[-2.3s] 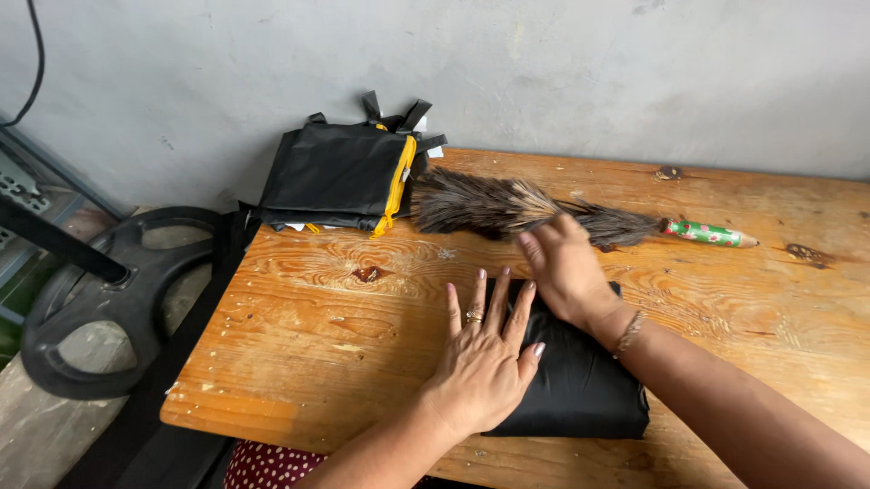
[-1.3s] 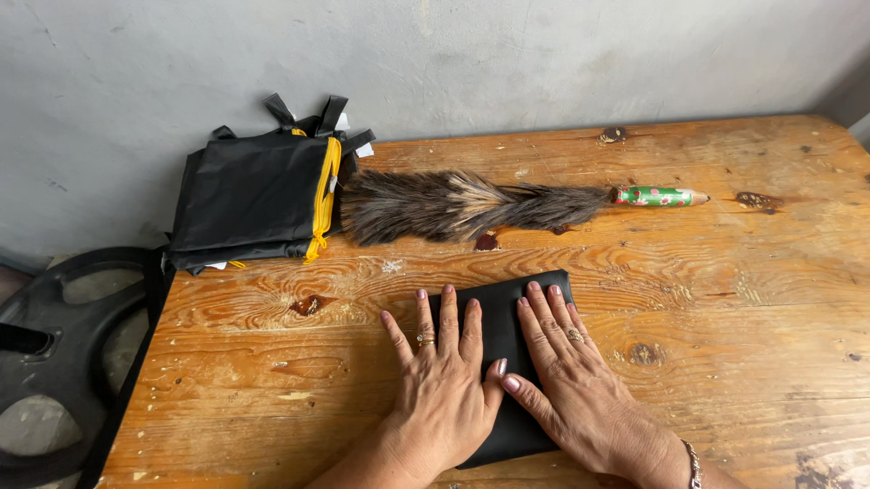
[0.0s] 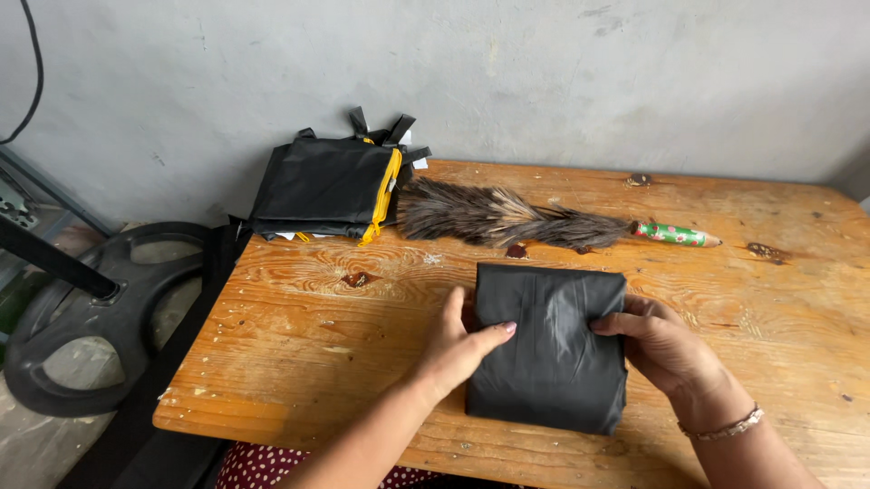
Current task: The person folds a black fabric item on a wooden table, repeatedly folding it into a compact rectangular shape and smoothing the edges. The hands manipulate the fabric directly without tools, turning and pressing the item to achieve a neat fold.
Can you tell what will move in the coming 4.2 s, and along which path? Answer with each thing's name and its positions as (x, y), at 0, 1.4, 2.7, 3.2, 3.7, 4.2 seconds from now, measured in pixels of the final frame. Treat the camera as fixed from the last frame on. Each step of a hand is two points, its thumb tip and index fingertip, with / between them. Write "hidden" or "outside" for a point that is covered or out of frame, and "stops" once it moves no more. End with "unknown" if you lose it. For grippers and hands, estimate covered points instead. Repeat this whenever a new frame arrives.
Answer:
black folded fabric with yellow trim: (548, 348) (535, 334) (544, 334) (546, 324) (576, 310) (567, 314)
left hand: (523, 338)/(491, 305) (553, 346)/(553, 293) (525, 306)/(463, 276) (502, 341)/(502, 277) (531, 378)/(540, 280) (537, 360)/(540, 289)
right hand: (590, 332)/(581, 305) (537, 339)/(561, 275) (572, 316)/(600, 285) (591, 329)/(620, 264) (562, 345)/(551, 300) (529, 364)/(534, 319)

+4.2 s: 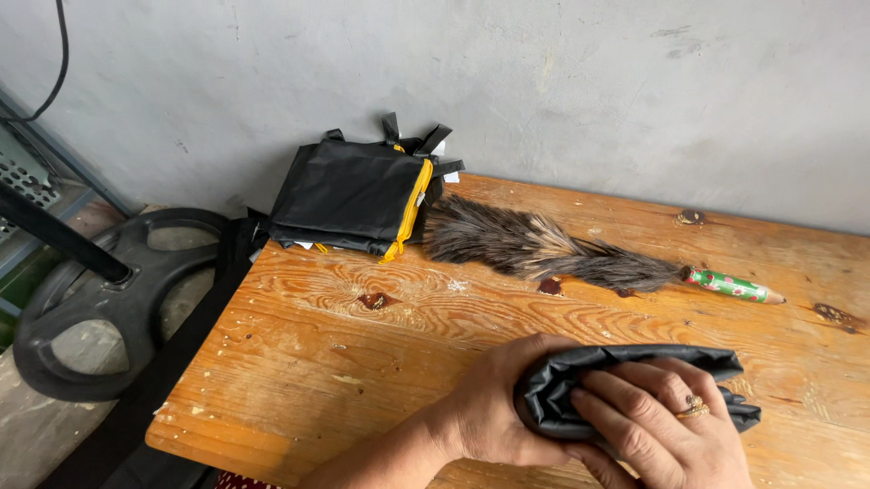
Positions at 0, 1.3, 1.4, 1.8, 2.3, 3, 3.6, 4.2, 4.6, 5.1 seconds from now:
black folded fabric with yellow trim: (618, 391) (609, 378) (604, 373) (601, 373) (633, 407) (623, 374) (617, 385) (599, 374) (588, 369) (617, 378)
left hand: (577, 442)/(586, 354) (569, 402)/(575, 342) (564, 398)/(569, 332) (555, 396)/(569, 318) (609, 439)/(615, 360) (590, 437)/(621, 403) (579, 430)/(583, 399) (551, 346)/(521, 357) (532, 330)/(515, 349) (576, 397)/(541, 306)
right hand: (567, 443)/(577, 391) (640, 431)/(647, 322) (652, 418)/(661, 291) (661, 391)/(661, 327) (620, 446)/(652, 371) (613, 421)/(631, 393) (628, 443)/(622, 385) (651, 365)/(646, 289) (635, 355)/(618, 336) (648, 409)/(668, 363)

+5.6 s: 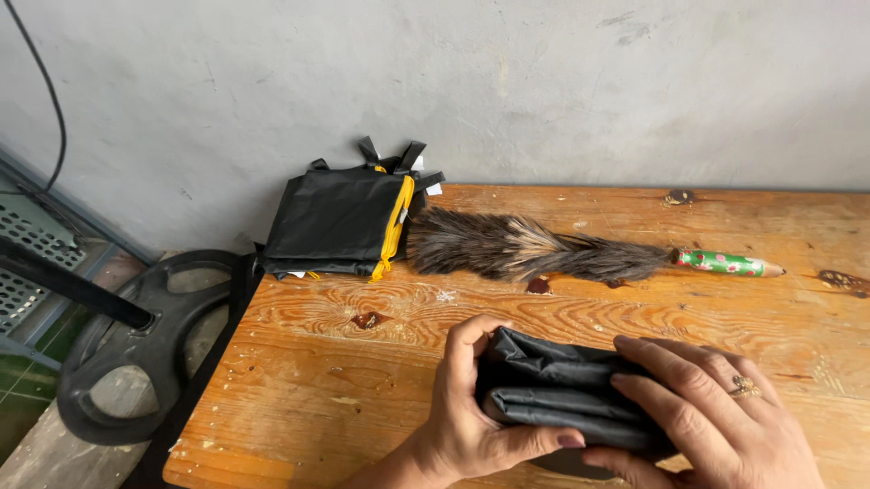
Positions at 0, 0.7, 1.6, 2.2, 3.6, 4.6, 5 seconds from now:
black folded fabric with yellow trim: (571, 394) (587, 400) (611, 353) (599, 353) (548, 373) (581, 427) (581, 438)
left hand: (569, 443)/(505, 328) (591, 448)/(489, 341) (564, 397)/(529, 339) (588, 394)/(564, 338) (517, 401)/(473, 337) (538, 471)/(491, 395) (554, 466)/(514, 416)
right hand: (580, 450)/(624, 377) (587, 439)/(628, 342) (639, 393)/(679, 323) (620, 407)/(665, 335) (578, 420)/(603, 350) (645, 418)/(611, 401) (633, 440)/(613, 420)

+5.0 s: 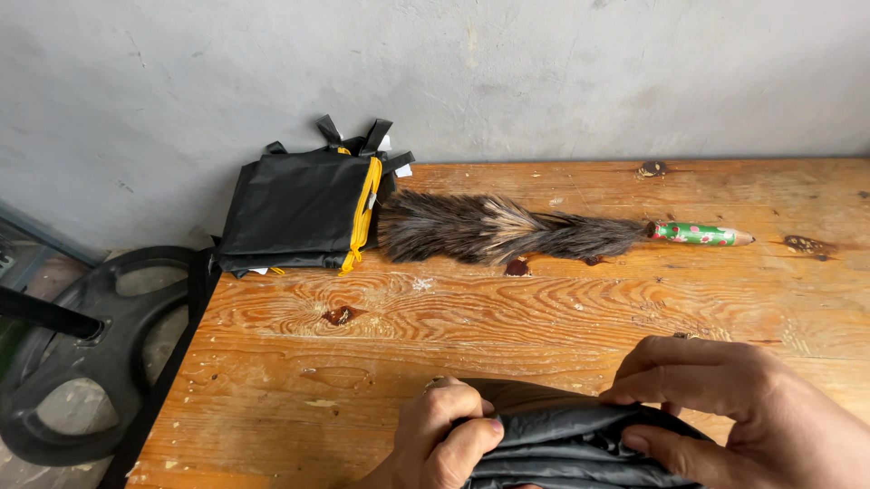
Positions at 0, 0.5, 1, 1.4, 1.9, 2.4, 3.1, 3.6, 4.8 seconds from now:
black folded fabric with yellow trim: (571, 437) (568, 440) (554, 422) (550, 421) (520, 399) (525, 394) (528, 347) (554, 282) (518, 320)
left hand: (545, 476)/(499, 421) (516, 471)/(468, 397) (503, 436)/(463, 385) (495, 406)/(463, 378) (463, 304)/(456, 312) (492, 295)/(461, 279) (340, 261)/(383, 242) (467, 299)/(488, 258) (477, 301)/(453, 308)
right hand: (624, 433)/(601, 412) (633, 415)/(623, 377) (625, 475)/(620, 396) (591, 469)/(592, 387) (541, 316)/(577, 337) (536, 358)/(528, 313) (564, 338)/(545, 308) (603, 277)/(587, 266) (574, 292)/(595, 262)

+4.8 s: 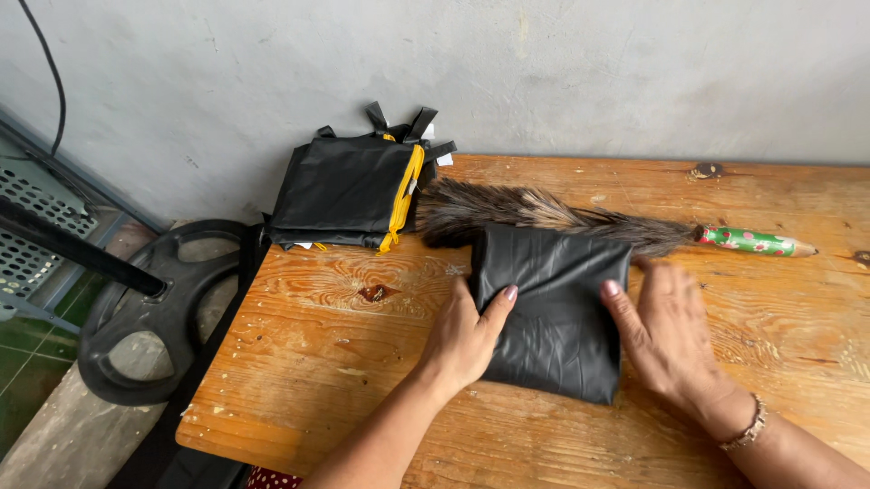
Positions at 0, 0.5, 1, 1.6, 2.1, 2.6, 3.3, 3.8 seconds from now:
black folded fabric with yellow trim: (551, 312) (575, 364) (560, 346) (570, 364) (613, 362) (590, 369) (577, 363) (686, 357)
left hand: (510, 289)/(486, 295) (533, 334)/(513, 311) (555, 295)/(537, 252) (553, 283)/(542, 270) (462, 238)/(507, 261) (490, 298)/(483, 299) (562, 300)/(558, 256) (604, 488)/(618, 362)
right hand: (611, 289)/(636, 262) (527, 393)/(527, 304) (555, 328)/(598, 273) (619, 313)/(596, 316) (706, 306)/(702, 233) (660, 340)/(655, 282) (674, 344)/(639, 253) (803, 269)/(784, 241)

